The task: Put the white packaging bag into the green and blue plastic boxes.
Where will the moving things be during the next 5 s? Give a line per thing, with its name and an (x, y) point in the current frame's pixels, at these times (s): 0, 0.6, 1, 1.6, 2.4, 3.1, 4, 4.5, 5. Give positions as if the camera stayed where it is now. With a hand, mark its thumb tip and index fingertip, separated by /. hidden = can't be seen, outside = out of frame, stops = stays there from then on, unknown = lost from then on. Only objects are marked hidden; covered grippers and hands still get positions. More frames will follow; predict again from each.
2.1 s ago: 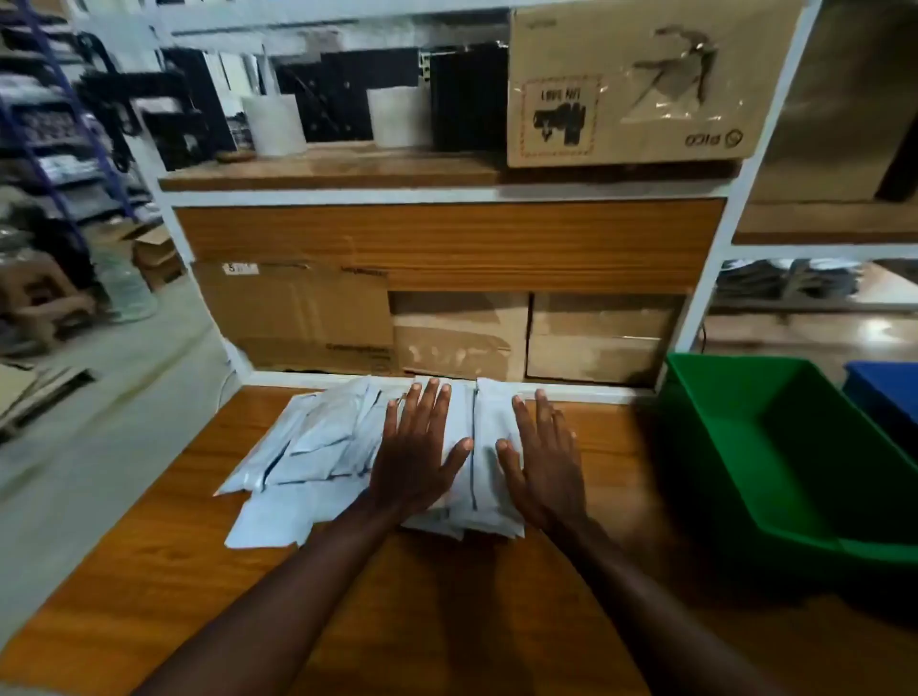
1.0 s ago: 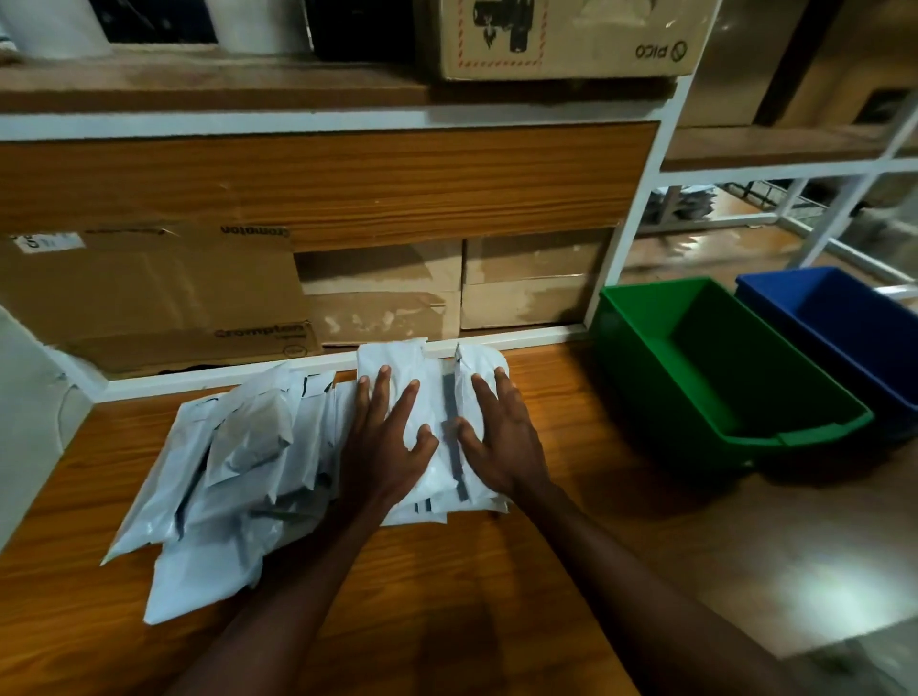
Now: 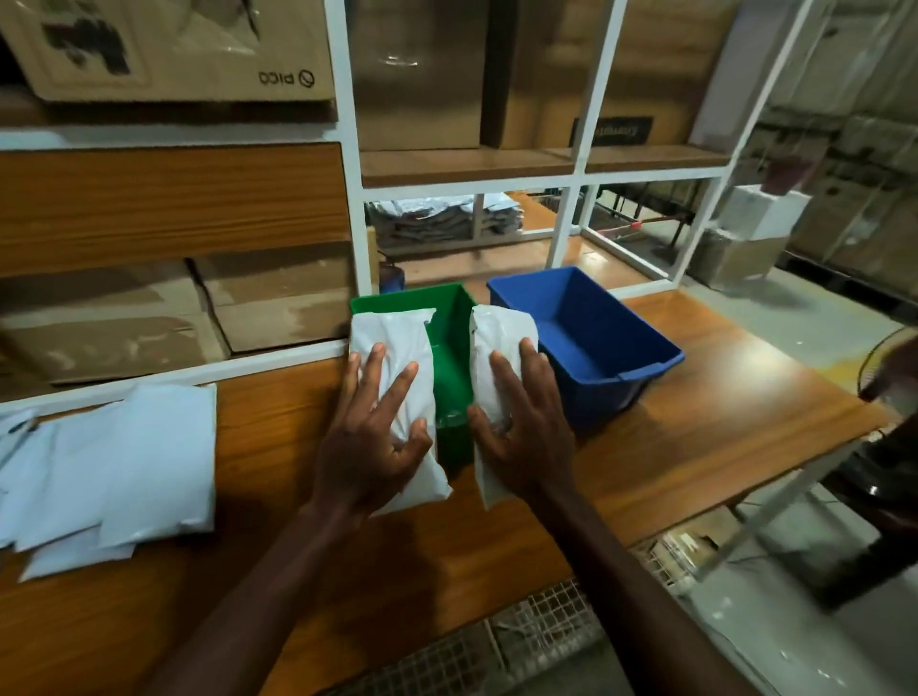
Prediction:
white packaging bag: (502, 402) (415, 356) (412, 379) (405, 377) stops
white packaging bag: (397, 406) (337, 336) (345, 370) (444, 352) (451, 369) stops
white packaging bag: hidden hidden hidden hidden hidden (150, 459) (178, 460) (381, 538) (686, 537)
white packaging bag: hidden hidden hidden hidden hidden hidden (65, 468) (283, 471) (596, 465)
left hand: (423, 418)/(412, 362) (364, 334)/(344, 295) (375, 359)/(347, 322) (474, 342)/(453, 318) (477, 344)/(458, 316) (116, 495)/(84, 457) (89, 453)/(96, 419) (303, 469)/(318, 422) (600, 462)/(607, 413)
right hand: (471, 407)/(498, 351) (397, 358)/(403, 323) (388, 371)/(392, 347) (513, 329)/(513, 294) (490, 381)/(500, 348) (175, 471)/(200, 417) (164, 444)/(182, 407) (374, 518)/(402, 471) (669, 509)/(695, 465)

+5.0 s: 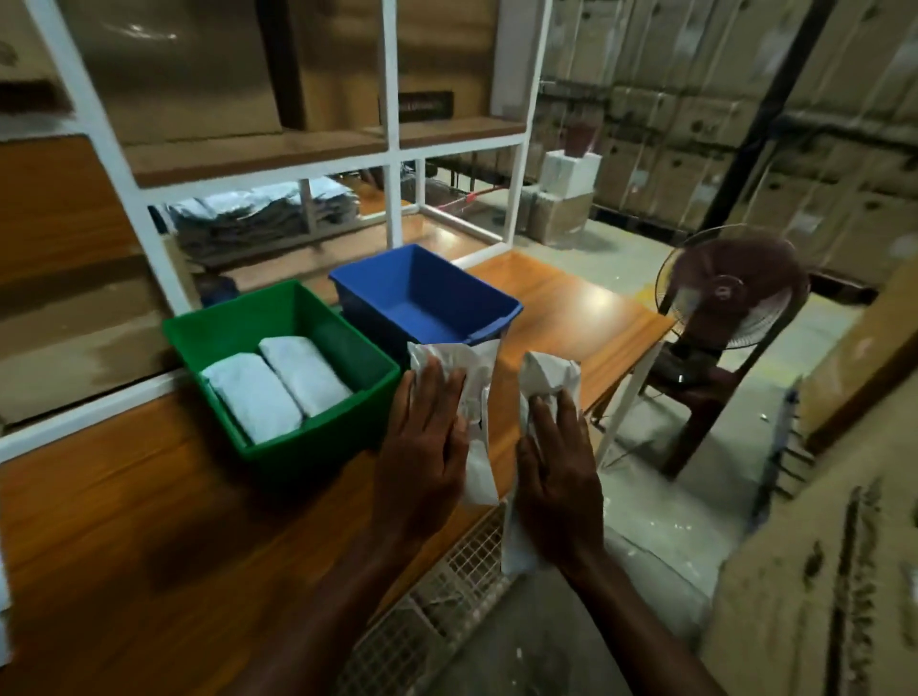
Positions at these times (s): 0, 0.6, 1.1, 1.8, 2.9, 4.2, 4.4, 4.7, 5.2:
white packaging bag: (542, 459) (452, 273) (402, 334) stops
white packaging bag: (455, 422) (391, 265) (359, 291) (433, 290) (429, 320) stops
white packaging bag: hidden hidden hidden hidden hidden outside outside outside (3, 586)
left hand: (459, 418)/(456, 372) (389, 266)/(379, 236) (359, 287)/(333, 262) (437, 285)/(420, 278) (442, 404)/(418, 383) outside outside outside outside
right hand: (526, 440)/(538, 396) (438, 262)/(433, 241) (389, 336)/(377, 321) (486, 294)/(478, 283) (471, 349)/(461, 328) outside outside outside outside

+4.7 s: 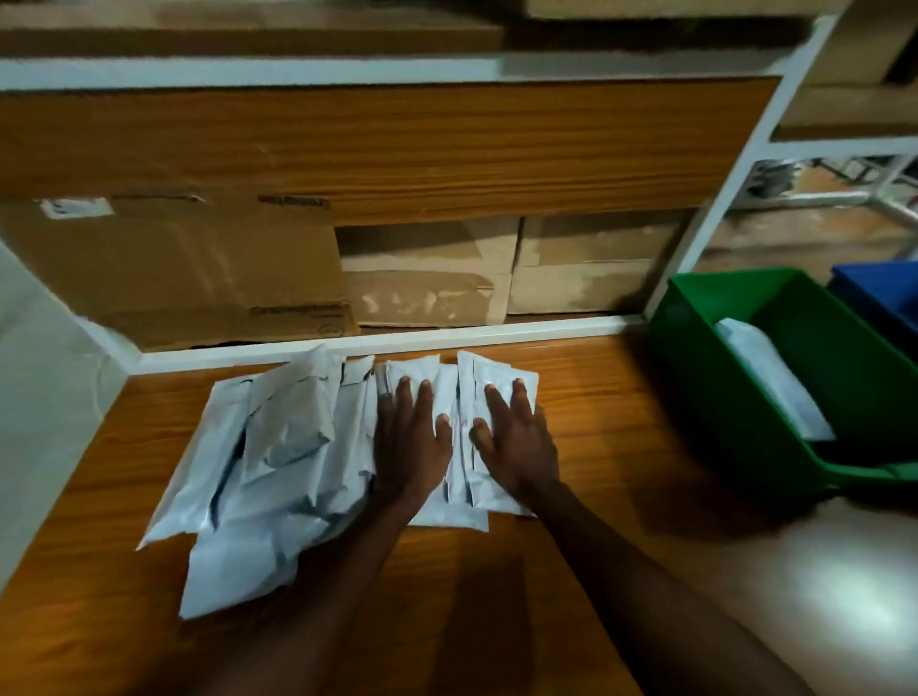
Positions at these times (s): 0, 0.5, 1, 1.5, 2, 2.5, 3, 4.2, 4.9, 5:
white packaging bag: (502, 431) (605, 481) outside outside (904, 350) (728, 383) (743, 372) stops
white packaging bag: (413, 426) (500, 431) (869, 672) outside (861, 316) (765, 364) (813, 352) (789, 373) stops
left hand: (441, 420)/(425, 390) (518, 426)/(512, 381) outside/(893, 613) outside (878, 312)/(840, 264) (789, 359)/(750, 317) (844, 345)/(797, 319) (799, 688)/(748, 590) (454, 532)/(435, 472) (447, 509)/(431, 453)
right hand: (477, 421)/(492, 386) (569, 484)/(603, 441) outside outside (870, 348)/(883, 302) (707, 375)/(702, 344) outside (916, 680)/(876, 590) (504, 473)/(520, 430) (490, 445)/(511, 409)

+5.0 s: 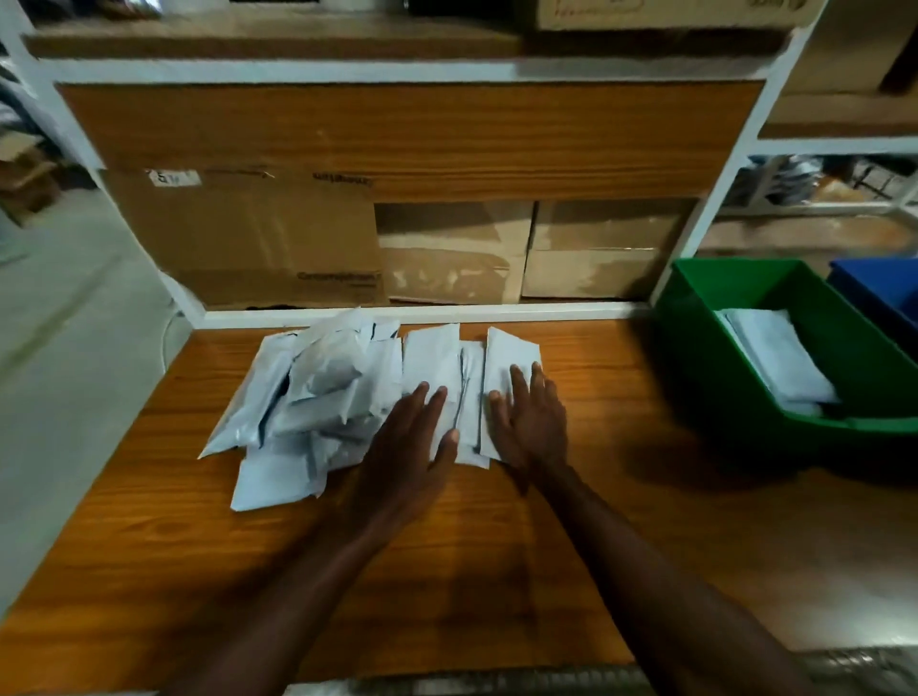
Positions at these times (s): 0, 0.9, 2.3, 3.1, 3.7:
white packaging bag: (511, 392) (577, 406) outside outside (850, 371)
white packaging bag: (468, 405) (491, 399) outside outside outside
left hand: (453, 430)/(443, 386) (528, 407)/(516, 376) outside outside outside
right hand: (495, 392)/(516, 367) (550, 395)/(561, 368) outside outside (870, 370)/(854, 341)

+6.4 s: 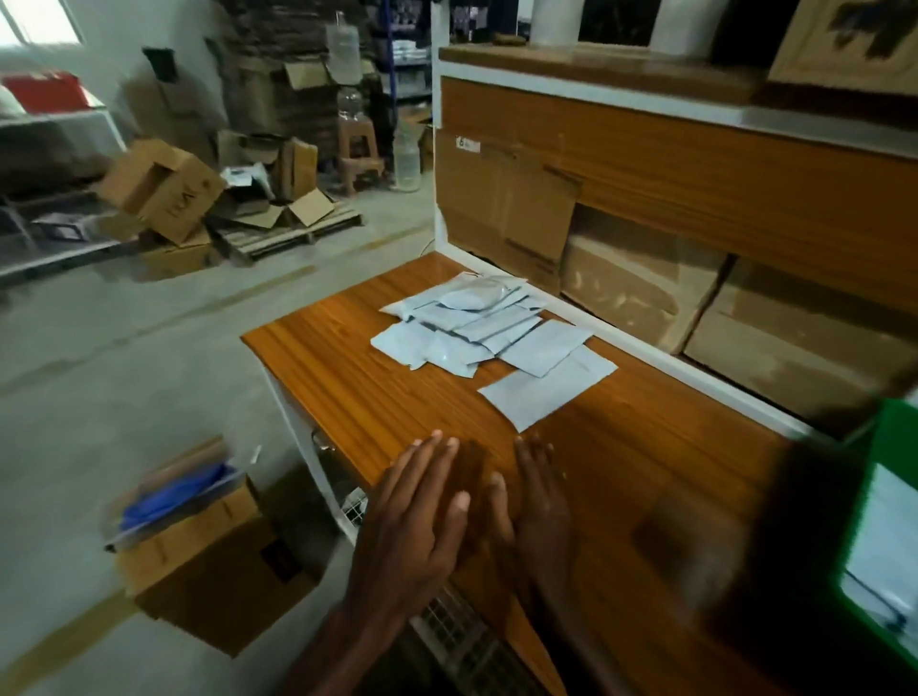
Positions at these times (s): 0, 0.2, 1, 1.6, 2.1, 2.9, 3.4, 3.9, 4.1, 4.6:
white packaging bag: (545, 346) (545, 346) (549, 353) (552, 356) (587, 479) outside outside (866, 537) (880, 536) (895, 513)
white packaging bag: (476, 293) (476, 293) (478, 299) (472, 274) (526, 383) (823, 641) (828, 489) (755, 497) (823, 507) outside
left hand: (459, 494)/(452, 442) (456, 392)/(450, 354) (510, 293)/(515, 283) (485, 283)/(499, 258) (513, 395)/(554, 382) outside (908, 547)/outside (852, 543)/(847, 479) outside outside

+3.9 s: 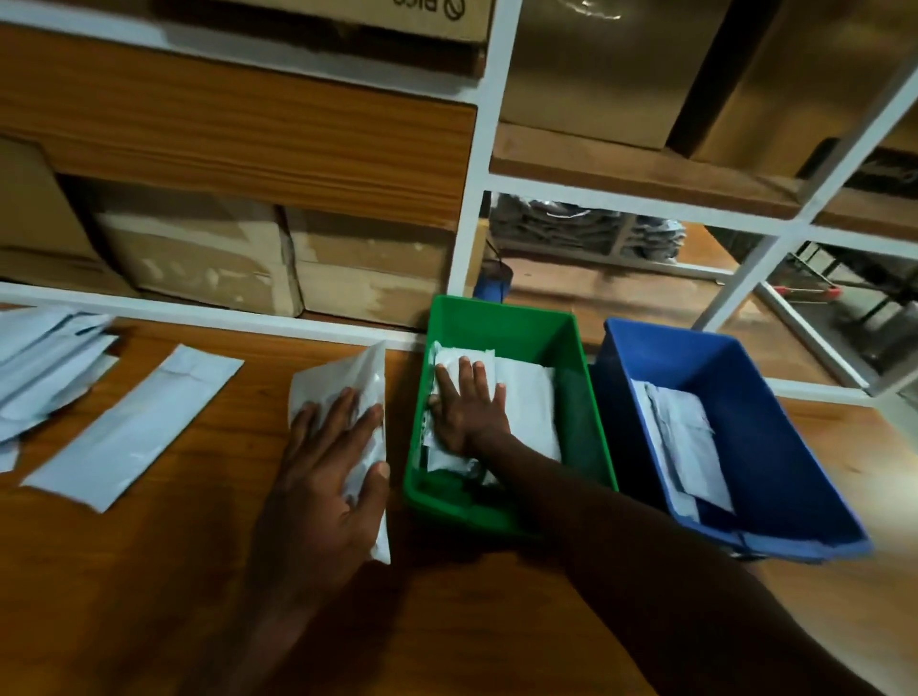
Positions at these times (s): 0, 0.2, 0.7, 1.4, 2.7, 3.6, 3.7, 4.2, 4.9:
white packaging bag: (459, 409) (460, 407) (461, 386) stops
white packaging bag: (341, 448) (386, 427) (525, 399) (519, 406) (526, 400) stops
white packaging bag: (136, 426) (136, 426) (136, 426) (136, 426) (136, 426) (153, 430) (162, 444) outside outside
white packaging bag: outside outside outside outside outside outside outside (122, 608) (643, 679)
left hand: (384, 464)/(377, 402) (434, 448)/(425, 384) (565, 406)/(559, 362) (543, 412)/(534, 367) outside outside outside (102, 663)/(176, 576) outside/(702, 661)
right hand: (435, 399)/(443, 367) (444, 382)/(456, 352) (579, 453)/(598, 413) (572, 457)/(604, 418) outside/(56, 399) (103, 426)/(146, 394) (106, 443)/(154, 409) outside/(296, 663) outside

